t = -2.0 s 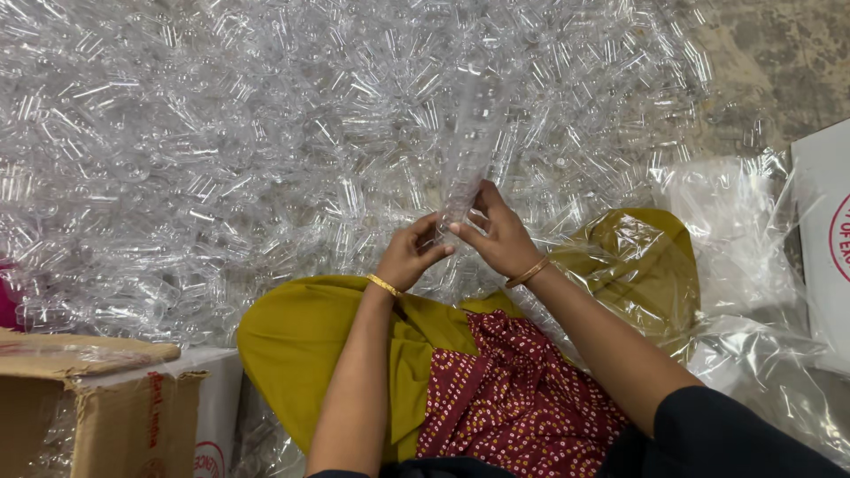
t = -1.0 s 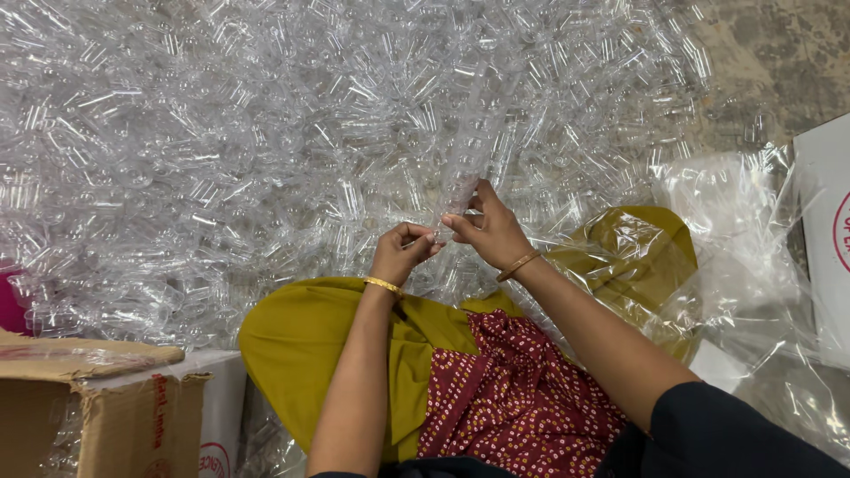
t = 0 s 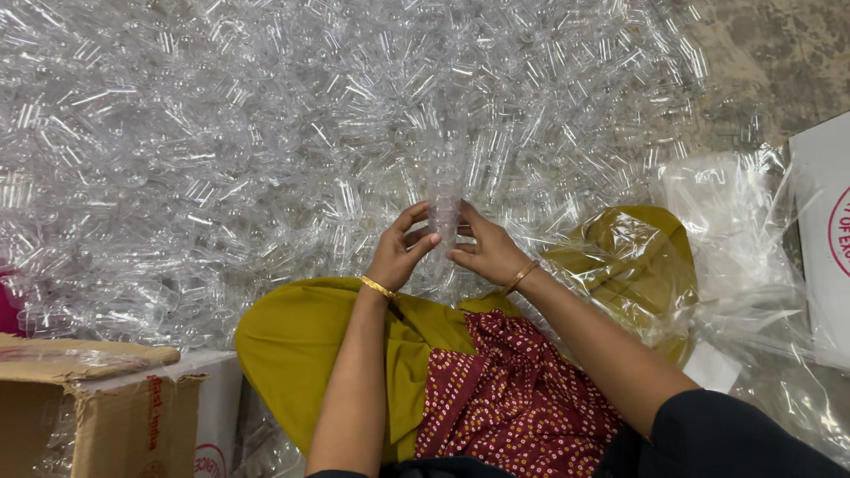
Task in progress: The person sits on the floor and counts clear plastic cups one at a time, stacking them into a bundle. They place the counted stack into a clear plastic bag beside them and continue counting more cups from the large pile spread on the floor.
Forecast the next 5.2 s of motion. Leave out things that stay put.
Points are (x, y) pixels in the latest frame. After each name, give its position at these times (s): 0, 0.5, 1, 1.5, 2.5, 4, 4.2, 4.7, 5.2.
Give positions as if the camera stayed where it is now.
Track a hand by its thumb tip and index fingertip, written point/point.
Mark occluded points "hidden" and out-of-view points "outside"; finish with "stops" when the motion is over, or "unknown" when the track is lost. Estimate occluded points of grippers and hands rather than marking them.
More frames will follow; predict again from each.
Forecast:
stack of clear plastic cups: (446, 183) (409, 223) (411, 231) (419, 234) (417, 231) (411, 231) (411, 234) (416, 237) (425, 230)
left hand: (437, 238)/(430, 204) (344, 197)/(359, 168) (370, 187)/(384, 171) (381, 185)/(392, 192) (373, 199)/(383, 173) (362, 194)/(379, 175) (363, 195)/(380, 174) (366, 194)/(384, 174) (378, 190)/(395, 178)
right hand: (447, 255)/(455, 198) (443, 296)/(443, 262) (441, 309)/(440, 292) (437, 320)/(456, 279) (450, 301)/(450, 269) (444, 316)/(450, 281) (446, 316)/(447, 277) (448, 315)/(446, 276) (455, 304)/(459, 265)

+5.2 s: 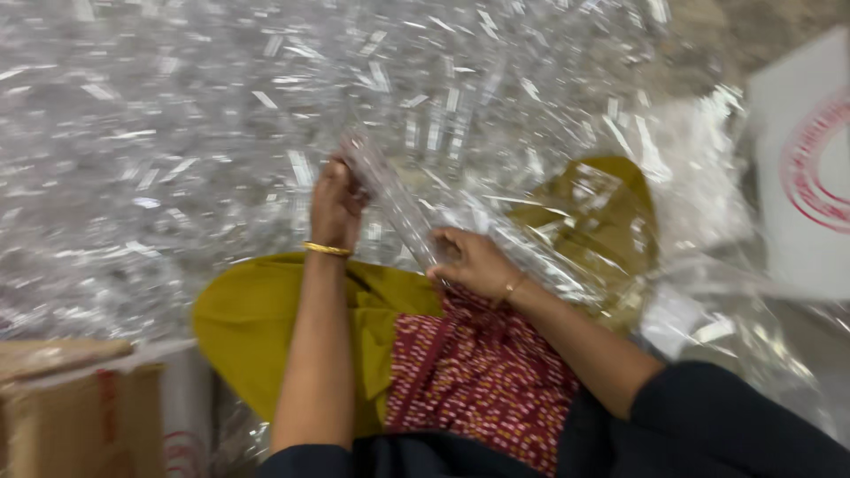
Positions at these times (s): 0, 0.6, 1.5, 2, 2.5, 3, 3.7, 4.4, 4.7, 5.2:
stack of clear plastic cups: (394, 202) outside (542, 243) (523, 234) (523, 234) hidden hidden hidden hidden hidden
stack of clear plastic cups: hidden hidden hidden hidden hidden hidden hidden (348, 203) (339, 190) (366, 194)
clear plastic bag: (551, 246) (528, 247) (575, 251) (555, 252) (531, 251) (531, 254) (533, 220) stops
left hand: (339, 163)/(356, 149) (679, 307)/(685, 298) (759, 366)/(787, 324) (481, 173)/(497, 143) (412, 226)/(409, 203) (676, 316)/(687, 291) (380, 191)/(380, 175) (363, 204)/(343, 190) (347, 179)/(326, 163) (350, 190)/(340, 157)
right hand: (429, 273)/(431, 234) (793, 367)/(831, 307) (603, 287)/(596, 248) (816, 251)/(807, 248) (640, 272)/(620, 239) (647, 309)/(638, 290) (461, 205)/(448, 185) (427, 238)/(419, 204) (424, 223)/(430, 195) (427, 214)/(433, 189)

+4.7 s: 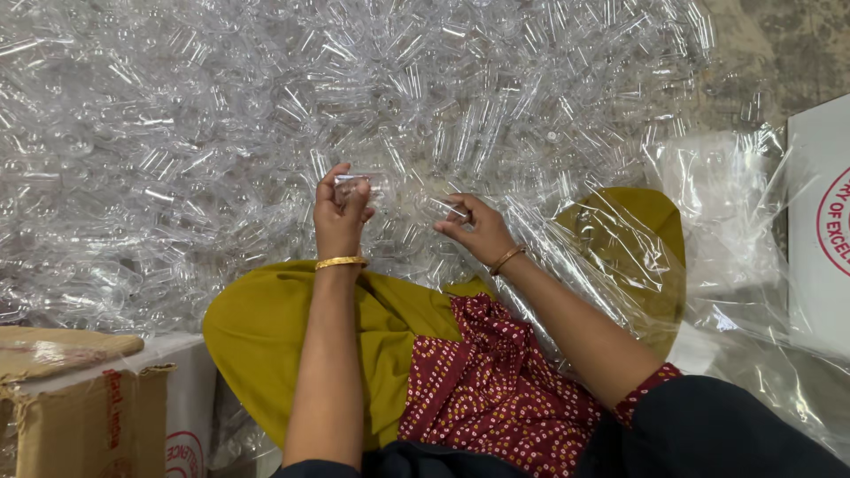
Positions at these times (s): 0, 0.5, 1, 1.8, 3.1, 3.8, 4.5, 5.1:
stack of clear plastic cups: (356, 190) (384, 198) (396, 200) (398, 189) (419, 209) (411, 214) (405, 224) (402, 222)
left hand: (366, 181)/(345, 161) (370, 193)/(361, 157) (383, 195)/(373, 151) (411, 203)/(366, 145) (411, 212)/(376, 156) (394, 202)/(383, 156) (381, 186)/(399, 162) (374, 181)/(408, 172)
right hand: (438, 230)/(447, 201) (443, 221)/(451, 196) (474, 212)/(474, 175) (442, 214)/(438, 214) (430, 253)/(447, 216) (430, 255)/(431, 222) (429, 260)/(423, 239) (525, 153)/(519, 135)

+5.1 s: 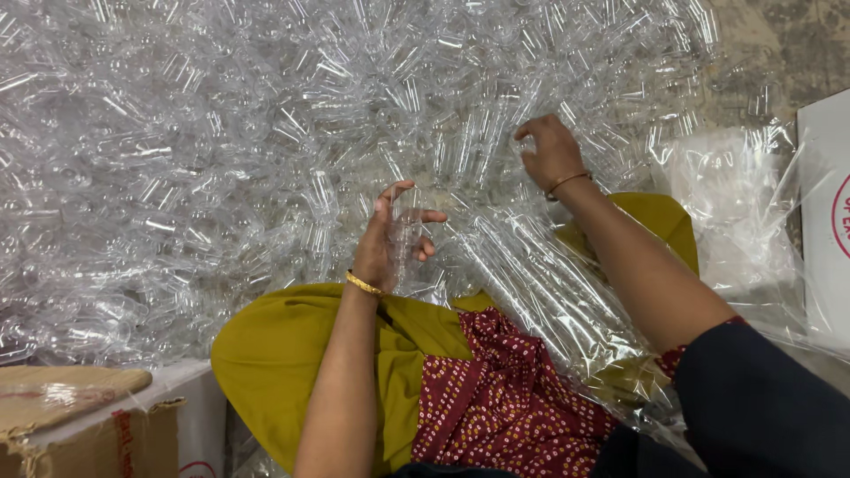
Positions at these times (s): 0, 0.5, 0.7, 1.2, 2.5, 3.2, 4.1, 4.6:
stack of clear plastic cups: (406, 235) (424, 236) (431, 240) (420, 243) (433, 202) (440, 205) (429, 193) (437, 196)
left hand: (376, 196)/(410, 183) (422, 217)/(431, 196) (445, 238)/(435, 189) (411, 223)/(428, 187) (443, 230)/(418, 198) (444, 229)/(422, 197) (417, 212)/(411, 179) (424, 214)/(418, 181)
right hand: (527, 156)/(520, 138) (530, 135)/(527, 129) (490, 161)/(484, 161) (509, 191)/(509, 188) (450, 169)/(460, 144) (477, 165)/(455, 156) (472, 139)/(467, 112) (473, 132)/(465, 131)

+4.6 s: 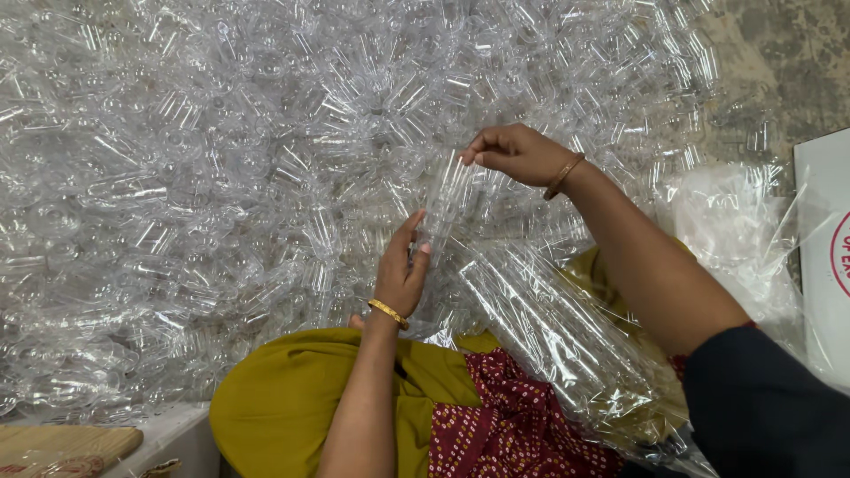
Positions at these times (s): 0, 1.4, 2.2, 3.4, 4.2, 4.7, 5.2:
stack of clear plastic cups: (438, 226) (421, 185) (426, 172) (453, 138) (492, 163) (494, 173) (471, 138)
left hand: (426, 244)/(419, 210) (410, 224)/(404, 176) (416, 213)/(426, 172) (474, 255)/(426, 191) (481, 269)/(447, 205) (479, 275)/(452, 211) (486, 267)/(449, 196)
right hand: (476, 162)/(467, 160) (439, 299)/(438, 243) (477, 298)/(468, 252) (483, 277)/(488, 227) (500, 249)/(508, 197) (536, 216)/(547, 187) (478, 276)/(478, 216)

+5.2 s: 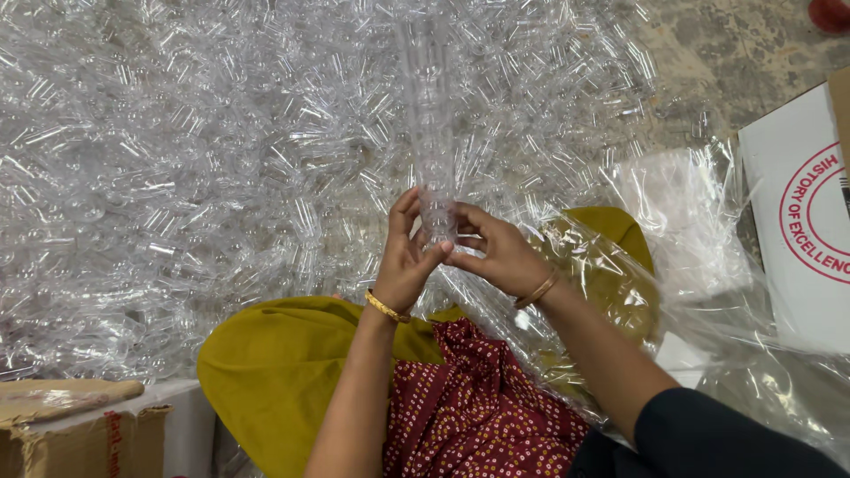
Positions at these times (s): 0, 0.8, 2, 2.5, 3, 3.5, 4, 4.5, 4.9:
stack of clear plastic cups: (432, 133) (410, 177) (418, 185) (414, 186) (394, 180) (452, 117) (450, 155) (377, 118) (323, 105)
left hand: (450, 245)/(418, 185) (401, 198)/(413, 182) (391, 199)/(437, 178) (402, 200)/(412, 165) (396, 188)/(393, 162) (426, 230)/(408, 194) (446, 247)/(434, 204) (430, 203)/(416, 169) (398, 194)/(377, 159)
right hand: (447, 256)/(447, 205) (450, 276)/(451, 226) (462, 289)/(453, 235) (464, 290)/(456, 238) (470, 292)/(457, 241) (456, 158)/(463, 91) (462, 186)/(458, 126) (447, 242)/(454, 200) (578, 153)/(571, 136)

